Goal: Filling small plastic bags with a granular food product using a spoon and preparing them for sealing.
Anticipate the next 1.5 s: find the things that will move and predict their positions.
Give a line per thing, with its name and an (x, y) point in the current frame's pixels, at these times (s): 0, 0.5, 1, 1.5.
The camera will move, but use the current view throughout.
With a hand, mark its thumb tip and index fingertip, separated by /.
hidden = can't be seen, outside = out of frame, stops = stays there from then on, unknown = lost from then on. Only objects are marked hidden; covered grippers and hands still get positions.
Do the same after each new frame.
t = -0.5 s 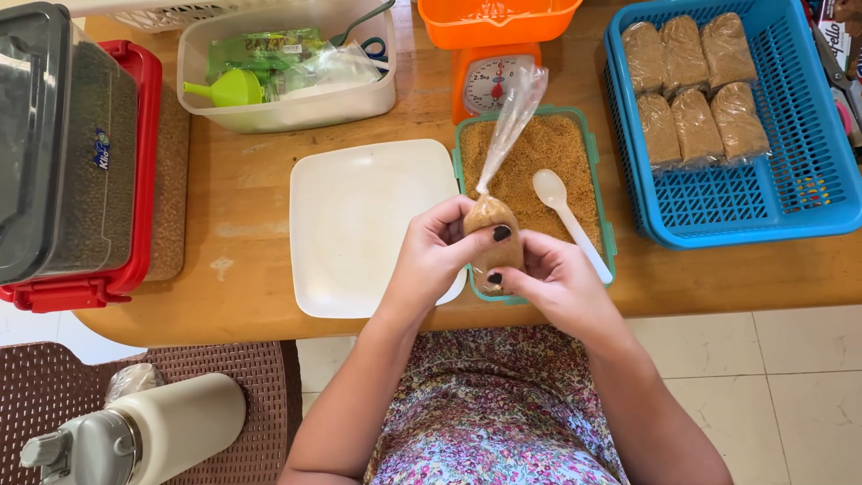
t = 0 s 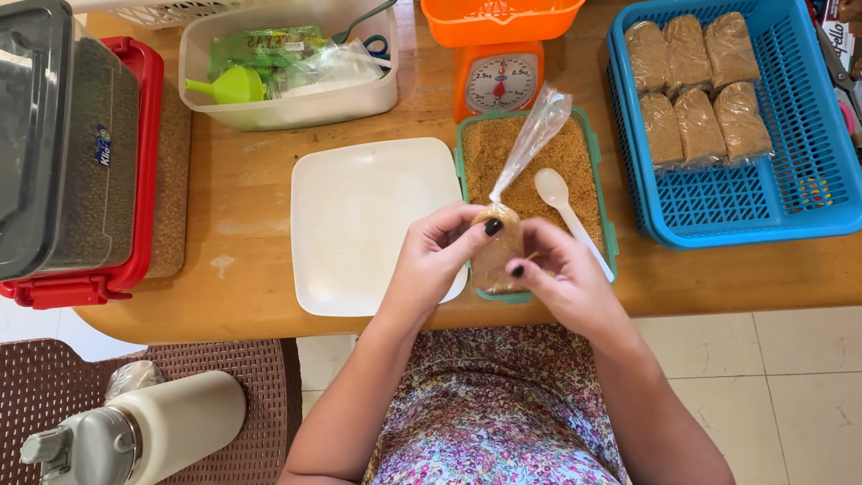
left hand: (500, 221)/(506, 214) (503, 243)/(504, 231) (496, 223)/(501, 215) (501, 224)/(504, 210)
right hand: (506, 262)/(500, 253) (522, 243)/(520, 235) (490, 271)/(487, 262) (482, 282)/(484, 282)

